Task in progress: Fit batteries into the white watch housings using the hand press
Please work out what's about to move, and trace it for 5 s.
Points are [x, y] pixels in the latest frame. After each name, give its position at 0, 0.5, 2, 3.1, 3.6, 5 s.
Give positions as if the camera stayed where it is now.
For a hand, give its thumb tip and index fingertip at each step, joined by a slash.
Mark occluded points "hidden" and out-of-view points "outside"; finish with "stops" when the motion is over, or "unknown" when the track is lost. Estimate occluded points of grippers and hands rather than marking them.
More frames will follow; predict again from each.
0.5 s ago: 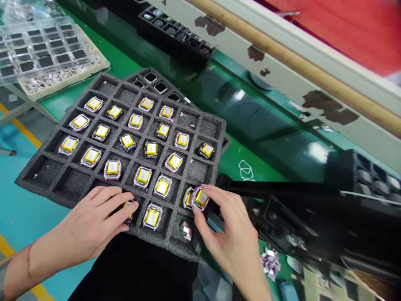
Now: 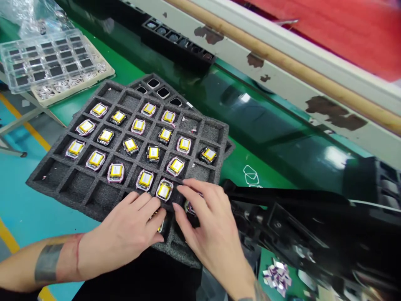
purple watch housing with battery: [159, 224] [156, 224] [125, 218] hidden [64, 221] outside
purple watch housing with battery: [164, 190] [165, 193] [153, 218] [123, 214] [92, 217] outside
purple watch housing with battery: [145, 179] [145, 179] [145, 179] [109, 194] [85, 194] [157, 297]
purple watch housing with battery: [116, 172] [116, 172] [116, 172] [116, 172] [118, 172] outside
purple watch housing with battery: [96, 160] [96, 160] [96, 160] [96, 160] [96, 160] [221, 291]
left hand: [159, 229]/[163, 214] [161, 227]/[165, 230] [145, 222]/[146, 212] [115, 215]/[124, 215] [89, 218]/[97, 214] outside
right hand: [180, 204]/[179, 190] [169, 195]/[165, 190] [161, 214]/[157, 208] [117, 193]/[105, 193] [116, 185]/[116, 167] outside/[225, 277]

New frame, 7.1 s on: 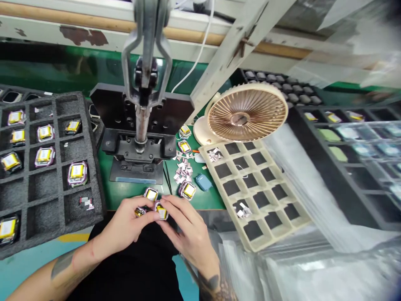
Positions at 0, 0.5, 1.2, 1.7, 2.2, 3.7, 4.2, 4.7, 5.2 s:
purple watch housing with battery: [140, 212] [132, 221] hidden hidden hidden hidden hidden hidden hidden
purple watch housing with battery: [161, 211] [147, 209] [147, 207] [113, 209] [46, 213] hidden hidden hidden hidden
purple watch housing with battery: [150, 195] [141, 202] hidden hidden [41, 218] hidden hidden hidden hidden
purple watch housing with battery: [44, 156] [44, 156] [44, 156] [44, 156] [46, 155] [59, 131] [65, 130] stops
purple watch housing with battery: [45, 132] [45, 132] [45, 132] [45, 132] [45, 132] [50, 135] [57, 134] stops
left hand: [160, 212]/[157, 215] [150, 215]/[140, 214] [139, 216]/[147, 204] [147, 201]/[146, 188] outside/[16, 220] unknown
right hand: [165, 219]/[162, 203] [151, 215]/[149, 199] [152, 210]/[144, 196] unknown

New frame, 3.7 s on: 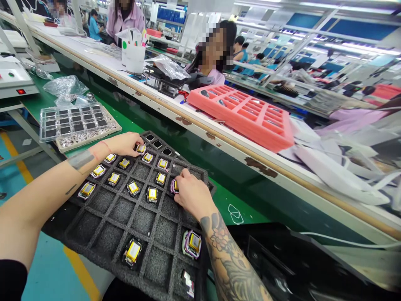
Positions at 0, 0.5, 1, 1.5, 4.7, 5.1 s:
pale watch housing with battery: [109, 158] [109, 158] [104, 159] [99, 159] [93, 146] [93, 146]

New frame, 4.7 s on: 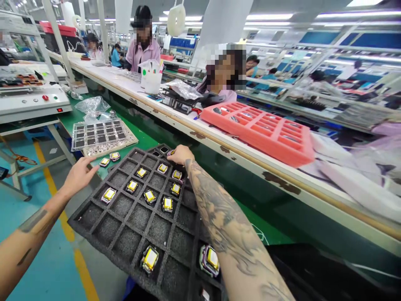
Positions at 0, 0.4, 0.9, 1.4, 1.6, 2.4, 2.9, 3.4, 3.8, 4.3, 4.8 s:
dark grey foam grid tray: [150, 219] [149, 218] [145, 206] [145, 207] [144, 205] [148, 214] stops
left hand: [101, 166]/[99, 160] [113, 181]/[109, 179] [92, 179]/[105, 177] [126, 292]/[142, 272] [150, 282]/[156, 292] [186, 281]/[194, 284] [182, 230]/[181, 237] [176, 235]/[176, 238] [173, 231]/[174, 235] [159, 208]/[162, 211] [163, 208]/[162, 220]

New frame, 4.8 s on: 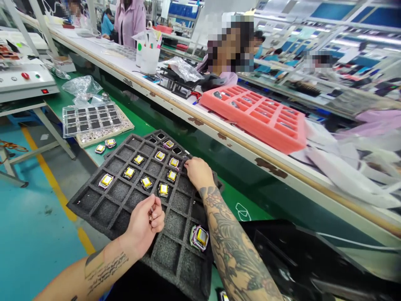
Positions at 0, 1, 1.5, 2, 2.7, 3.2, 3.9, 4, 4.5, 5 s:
dark grey foam grid tray: [147, 202] [147, 202] [147, 202] [147, 202] [149, 208] [147, 205] [145, 198] [147, 196] [138, 195] [150, 202]
purple watch housing with battery: [200, 237] [200, 237] [200, 237] [200, 237] [200, 237] [200, 237] [184, 244] [171, 251] [156, 250] [156, 250]
left hand: [159, 193]/[159, 204] [153, 199]/[153, 209] [165, 220]/[156, 223] unknown
right hand: [186, 166]/[186, 168] [181, 167]/[177, 167] [179, 241]/[183, 221] [189, 248]/[191, 230] [212, 238]/[212, 221] [207, 247]/[209, 227] [182, 254]/[185, 235] [170, 259]/[173, 242] [200, 279]/[197, 265] [200, 247]/[209, 233]

